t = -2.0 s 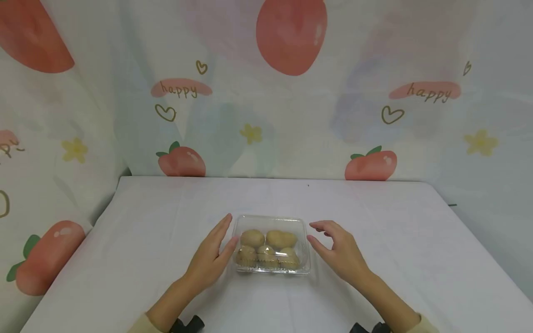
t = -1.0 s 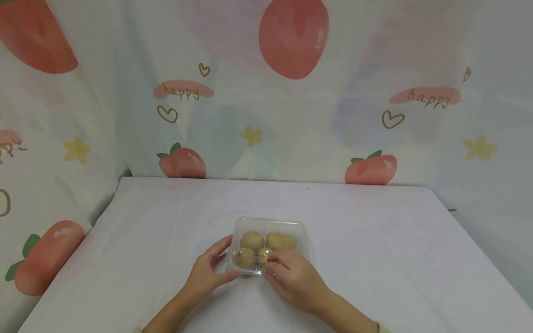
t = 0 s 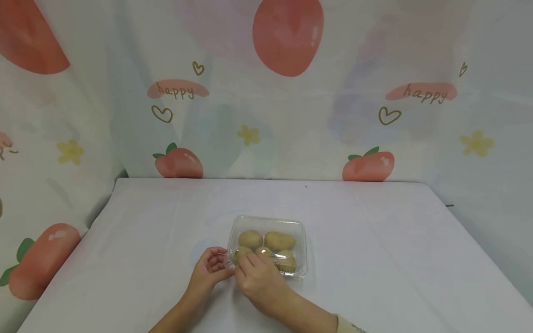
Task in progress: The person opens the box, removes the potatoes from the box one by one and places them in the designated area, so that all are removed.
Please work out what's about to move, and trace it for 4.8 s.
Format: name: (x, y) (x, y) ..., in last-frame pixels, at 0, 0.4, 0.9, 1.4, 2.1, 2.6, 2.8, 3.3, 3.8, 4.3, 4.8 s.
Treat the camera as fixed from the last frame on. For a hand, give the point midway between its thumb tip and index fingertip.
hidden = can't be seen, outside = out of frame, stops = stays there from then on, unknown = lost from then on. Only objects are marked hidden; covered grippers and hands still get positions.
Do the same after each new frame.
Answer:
right hand: (251, 267) (252, 268) (244, 269) (239, 266) (234, 264) (235, 258) (236, 259) (263, 260) (304, 270) (314, 267) (313, 266)

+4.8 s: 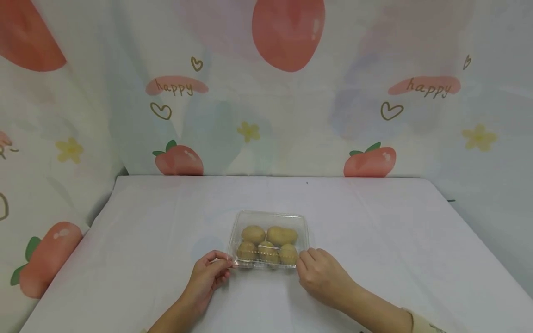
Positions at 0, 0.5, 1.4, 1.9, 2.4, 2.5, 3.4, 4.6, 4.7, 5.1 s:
clear plastic clamshell box: (269, 240) (269, 239) (268, 238) (268, 226) (270, 221) (269, 221) (270, 229) (269, 220) stops
right hand: (314, 264) (315, 263) (319, 240) (314, 181) (308, 168) (308, 168) (307, 192) (284, 232) (285, 235) (285, 239)

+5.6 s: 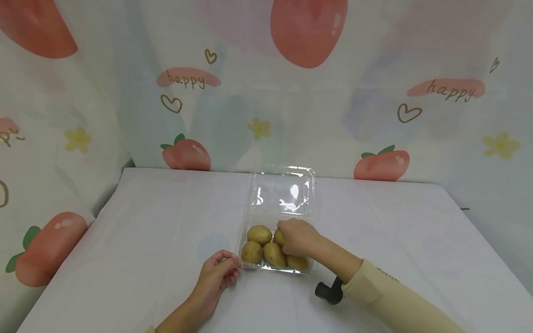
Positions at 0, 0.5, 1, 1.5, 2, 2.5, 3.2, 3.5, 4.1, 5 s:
long yellow potato: (285, 238) (286, 238) (293, 221) (316, 216) (339, 222) (339, 226) (334, 228) stops
right hand: (295, 242) (294, 243) (296, 222) (320, 214) (344, 214) (345, 218) (342, 225) (340, 226) (339, 228) (339, 223)

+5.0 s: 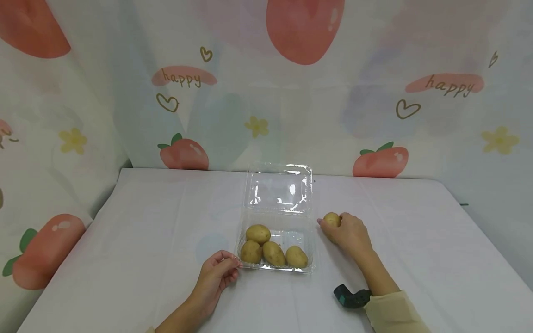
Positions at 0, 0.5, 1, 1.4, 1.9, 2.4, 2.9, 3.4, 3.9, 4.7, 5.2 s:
oval yellow potato: (258, 234) (258, 234) (258, 234) (258, 234) (257, 234) (256, 234) (256, 234) (256, 233) (256, 233) (297, 209) (322, 212)
right hand: (338, 222) (348, 214) (312, 218) (286, 224) (269, 233) (265, 234) (265, 235) (269, 237) (268, 236) (306, 211) (332, 213)

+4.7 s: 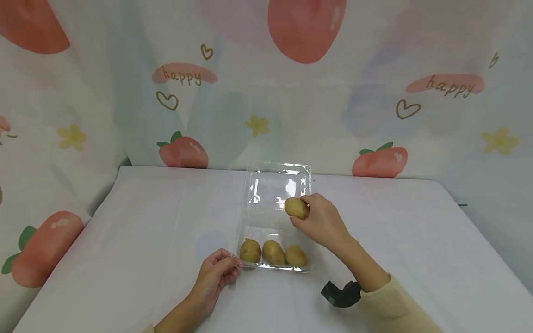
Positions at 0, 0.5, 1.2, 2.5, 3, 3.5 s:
oval yellow potato: (297, 208) (322, 211) (346, 215) (358, 226) stops
right hand: (305, 210) (331, 213) (353, 217) (367, 228) stops

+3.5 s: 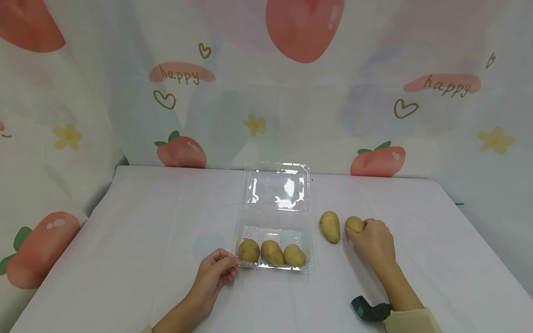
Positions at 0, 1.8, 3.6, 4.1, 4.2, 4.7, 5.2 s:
small round yellow potato: (294, 255) (294, 255) (289, 255) (288, 254) (289, 254) (286, 245) (291, 237)
right hand: (364, 229) (330, 217) (302, 256) (300, 254) (301, 254) (299, 250) (296, 236)

